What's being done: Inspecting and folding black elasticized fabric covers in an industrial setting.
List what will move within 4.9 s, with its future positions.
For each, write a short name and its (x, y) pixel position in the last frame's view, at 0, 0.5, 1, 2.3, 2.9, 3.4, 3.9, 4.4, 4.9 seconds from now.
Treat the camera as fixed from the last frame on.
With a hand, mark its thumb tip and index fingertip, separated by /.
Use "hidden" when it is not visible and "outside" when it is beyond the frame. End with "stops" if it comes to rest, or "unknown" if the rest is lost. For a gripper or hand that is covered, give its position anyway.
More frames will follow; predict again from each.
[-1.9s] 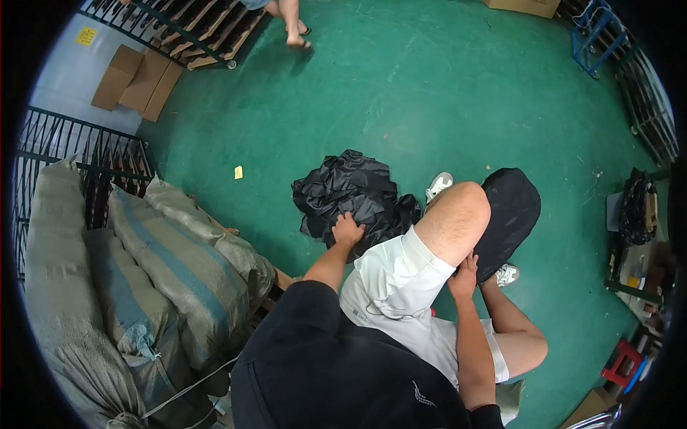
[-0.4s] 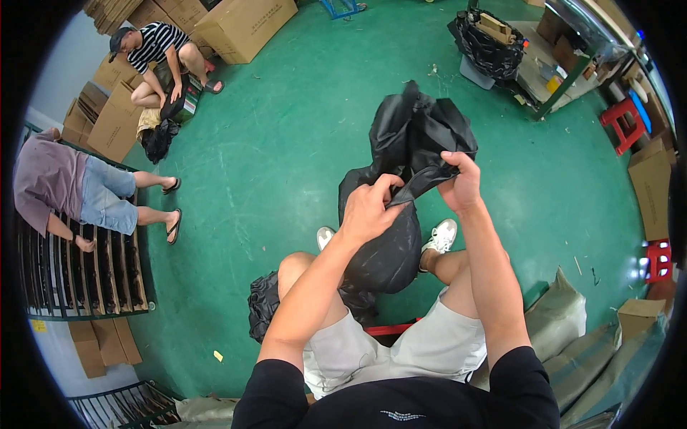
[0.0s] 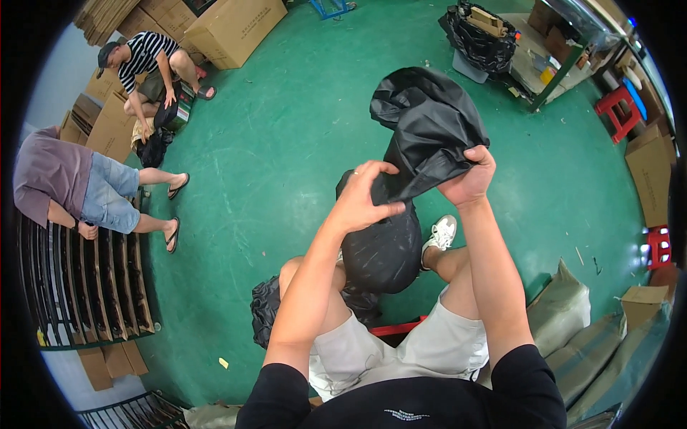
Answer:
black elasticized fabric cover: (427, 129) (439, 158) (337, 160) (367, 174) (397, 187) (387, 187) (388, 183) (416, 177) (420, 169)
left hand: (400, 203)/(394, 172) (384, 136)/(397, 152) (319, 166)/(334, 161) (325, 166)/(338, 164) (350, 175)/(349, 173) (313, 157)/(322, 156) (317, 168)/(322, 140) (359, 160)/(372, 166) (382, 184)/(386, 168)
right hand: (472, 155)/(441, 116) (448, 187)/(438, 171) (352, 193)/(349, 176) (401, 167)/(400, 152) (444, 151)/(421, 144) (433, 164)/(410, 153) (458, 144)/(436, 134) (467, 136)/(440, 126) (480, 129)/(458, 119)

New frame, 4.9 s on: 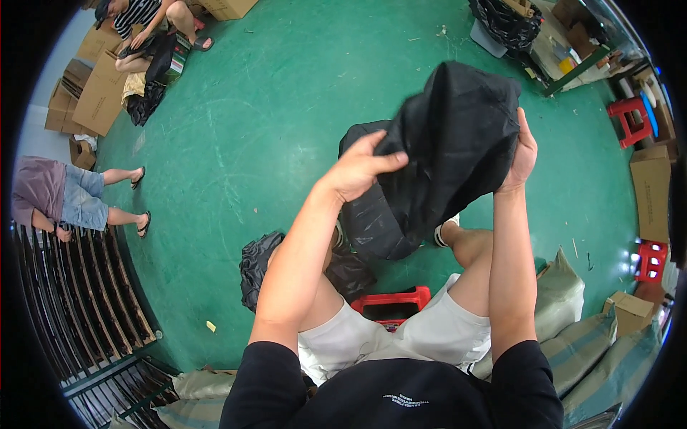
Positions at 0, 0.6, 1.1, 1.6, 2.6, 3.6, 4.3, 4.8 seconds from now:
black elasticized fabric cover: (449, 145) (394, 120) (345, 167) (357, 128) (374, 142) (380, 138) (387, 179) (381, 183)
left hand: (406, 156)/(409, 137) (309, 108)/(329, 85) (286, 145)/(317, 120) (275, 118)/(294, 101) (321, 122)/(325, 95) (336, 116)/(333, 103) (351, 186)/(349, 182) (349, 217)/(343, 225)
right hand: (517, 113)/(498, 98) (492, 103)/(479, 95) (408, 167)/(396, 160) (445, 136)/(420, 119) (423, 134)/(426, 110) (437, 111)/(432, 101) (413, 183)/(416, 180) (416, 210)/(425, 213)

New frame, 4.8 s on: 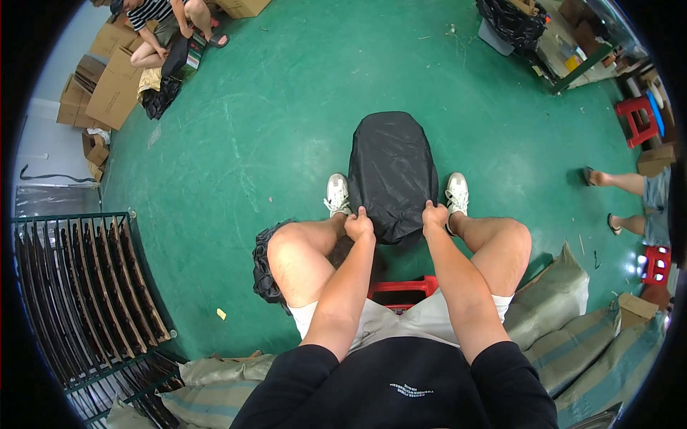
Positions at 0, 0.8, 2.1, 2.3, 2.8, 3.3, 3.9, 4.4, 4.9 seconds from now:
black elasticized fabric cover: hidden hidden hidden hidden (282, 261) (275, 260) (239, 242) (440, 99) (449, 110)
left hand: (362, 207)/(356, 215) (361, 220)/(364, 226) (314, 249)/(309, 249) (311, 242)/(309, 244) (285, 259)/(281, 272) (267, 264)/(265, 277) (203, 238)/(208, 236) (415, 162)/(411, 166) (389, 120)/(381, 129)
right hand: (427, 201)/(435, 205) (437, 215)/(438, 221) (407, 200)/(403, 181) (405, 202)/(401, 183) (401, 202)/(397, 184) (403, 201)/(399, 182) (407, 199)/(401, 179) (474, 97)/(425, 94) (459, 134)/(451, 131)

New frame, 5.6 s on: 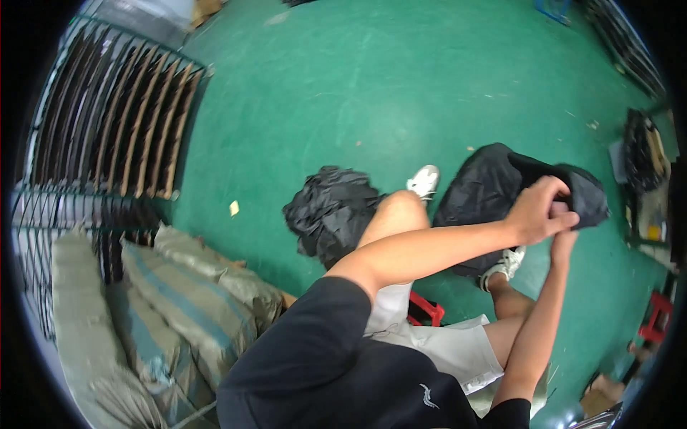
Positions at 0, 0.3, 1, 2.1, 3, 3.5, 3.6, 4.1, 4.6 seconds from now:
black elasticized fabric cover: (569, 193) (559, 178) (531, 192) (539, 192) (517, 196) (522, 179) (530, 182) (545, 197) (548, 196)
left hand: (569, 221)/(559, 192) (560, 215)/(541, 170) (525, 165)/(545, 179) (532, 172)/(529, 168) (520, 141)/(545, 159) (481, 87)/(517, 112) (483, 90)/(516, 116) (506, 114)/(536, 142) (505, 111)/(540, 133)
right hand: (559, 206)/(552, 196) (526, 201)/(542, 177) (557, 200)/(561, 184) (573, 191)/(566, 193) (544, 207)/(551, 187) (565, 197)/(557, 190) (578, 204)/(569, 194) (599, 211)/(595, 199) (603, 210)/(598, 196)

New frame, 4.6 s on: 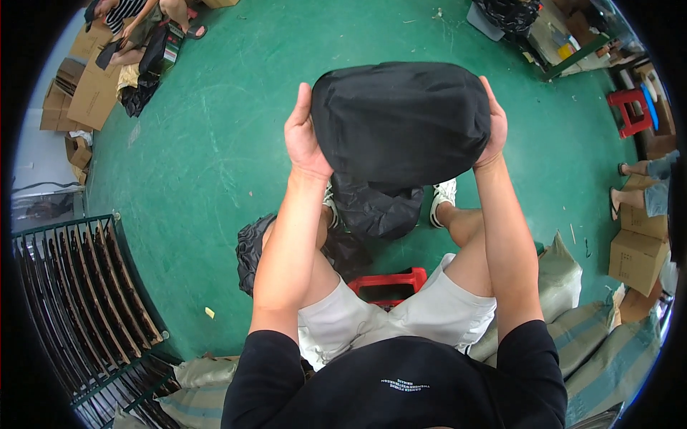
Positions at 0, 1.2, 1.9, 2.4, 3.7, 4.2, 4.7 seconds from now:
black elasticized fabric cover: (399, 123) (402, 216) (384, 168) stops
left hand: (298, 89)/(340, 78) (301, 234)/(303, 221) (337, 116)/(340, 119) (330, 109)/(337, 114) (349, 199)/(343, 207) (354, 203)/(352, 213) (360, 216)/(354, 228)
right hand: (482, 83)/(458, 76) (496, 182)/(487, 170) (416, 114)/(416, 121) (402, 99)/(405, 107) (423, 188)/(427, 193) (405, 200)/(413, 205) (402, 213)/(410, 224)

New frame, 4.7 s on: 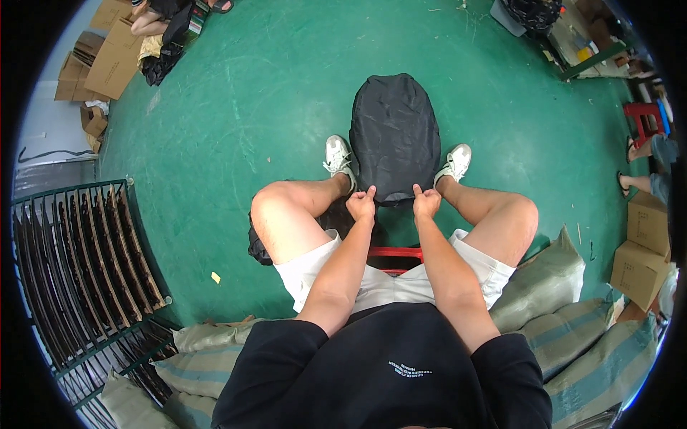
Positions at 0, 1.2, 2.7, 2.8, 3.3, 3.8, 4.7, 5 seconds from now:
black elasticized fabric cover: hidden hidden hidden hidden hidden (295, 209) (383, 49) (420, 64)
left hand: (372, 186)/(366, 198) (383, 100)/(360, 85) (234, 173)/(239, 151) (248, 183)/(251, 176) (313, 220)/(307, 223) (300, 208)/(291, 205) (371, 45)/(370, 37) (452, 112)/(449, 88)
right hand: (413, 186)/(419, 198) (421, 94)/(424, 99) (438, 101)/(437, 95) (446, 105)/(447, 97) (408, 136)/(407, 117) (412, 142)/(411, 119) (419, 69)/(413, 61) (447, 66)/(435, 72)

